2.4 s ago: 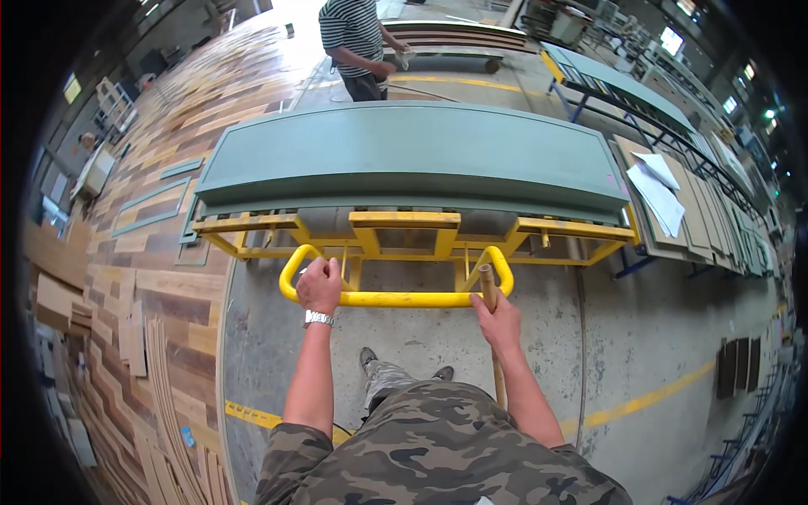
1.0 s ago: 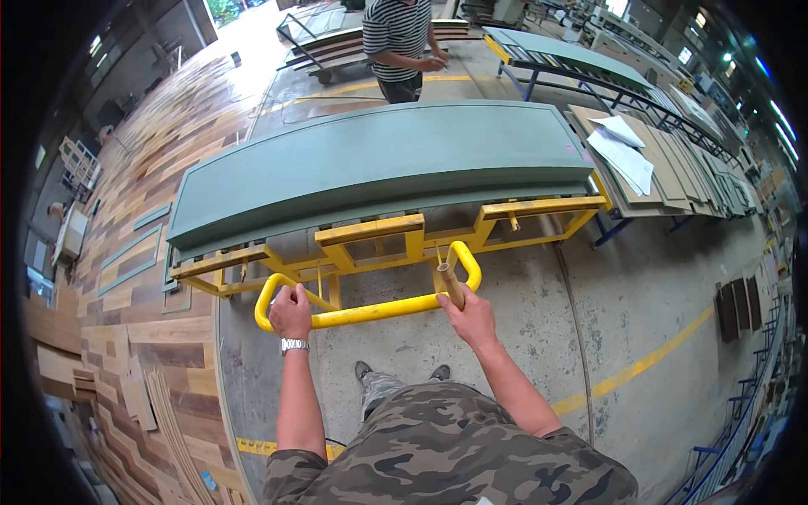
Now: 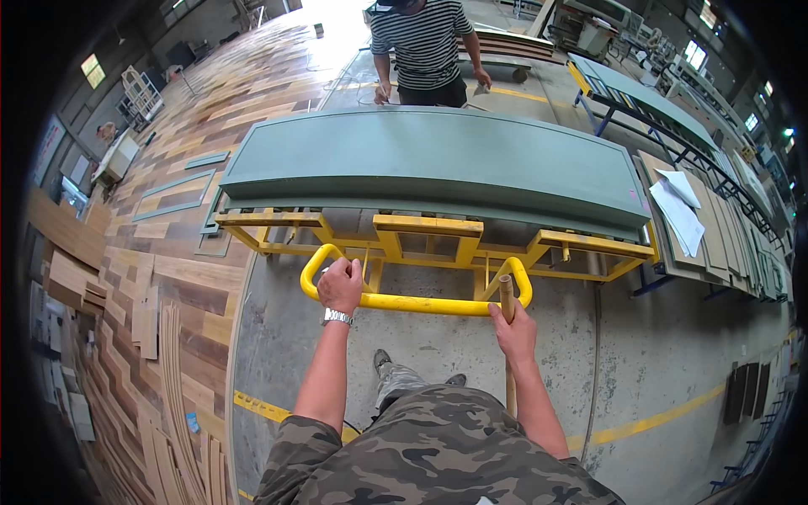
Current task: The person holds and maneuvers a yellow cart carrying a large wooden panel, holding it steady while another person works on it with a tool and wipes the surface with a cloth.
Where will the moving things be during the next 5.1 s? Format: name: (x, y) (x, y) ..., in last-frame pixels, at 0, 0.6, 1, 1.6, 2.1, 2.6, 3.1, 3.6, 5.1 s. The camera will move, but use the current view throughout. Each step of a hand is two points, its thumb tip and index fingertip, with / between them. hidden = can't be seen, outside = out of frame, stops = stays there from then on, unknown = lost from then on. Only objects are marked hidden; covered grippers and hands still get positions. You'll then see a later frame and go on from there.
wooden stick: (509, 343) (509, 344) (508, 343) (508, 343) (507, 345) (504, 342) (521, 306) (523, 304) (527, 303)
left hand: (357, 260)/(349, 273) (357, 261)/(350, 273) (357, 260)/(349, 273) (357, 260)/(349, 274) (358, 261)/(350, 275) (369, 272)/(359, 282) (379, 287)/(365, 294) (385, 311)/(366, 301) (385, 312)/(365, 305)
right hand: (491, 307)/(501, 301) (492, 306)/(502, 302) (492, 305)/(502, 302) (491, 306)/(502, 302) (491, 305)/(502, 302) (501, 302)/(510, 302) (511, 298)/(522, 300) stops

